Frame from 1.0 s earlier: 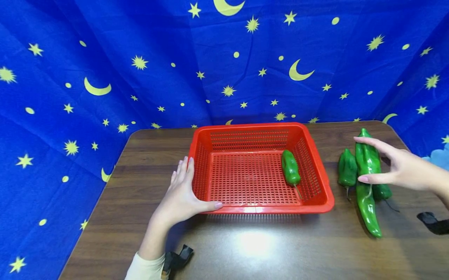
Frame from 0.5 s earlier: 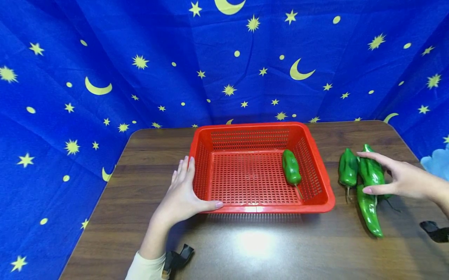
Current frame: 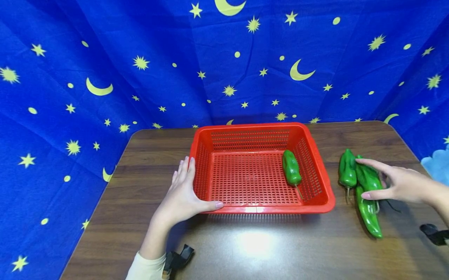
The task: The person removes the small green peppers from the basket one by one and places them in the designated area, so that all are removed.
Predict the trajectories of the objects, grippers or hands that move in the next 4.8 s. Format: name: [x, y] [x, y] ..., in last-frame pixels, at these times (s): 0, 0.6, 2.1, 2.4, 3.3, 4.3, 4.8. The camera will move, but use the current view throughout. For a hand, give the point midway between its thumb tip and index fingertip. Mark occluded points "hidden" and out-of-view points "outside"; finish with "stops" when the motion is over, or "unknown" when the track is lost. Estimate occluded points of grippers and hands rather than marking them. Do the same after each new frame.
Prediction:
small green pepper: [370, 179] [364, 170] stops
small green pepper: [291, 169] [291, 169] [291, 169] [288, 167] [280, 166] [278, 166] [281, 154]
right hand: [357, 176] [358, 165] [282, 162] [280, 166] [274, 164] [269, 166] [273, 153]

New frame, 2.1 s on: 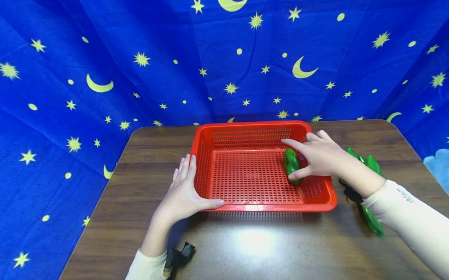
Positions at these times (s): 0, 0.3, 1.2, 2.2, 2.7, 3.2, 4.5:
small green pepper: [292, 166] [289, 166] [282, 165] [279, 165] [283, 153] [316, 145] [376, 175]
right hand: [284, 161] [281, 165] [275, 163] [270, 164] [275, 152] [309, 145] [367, 173]

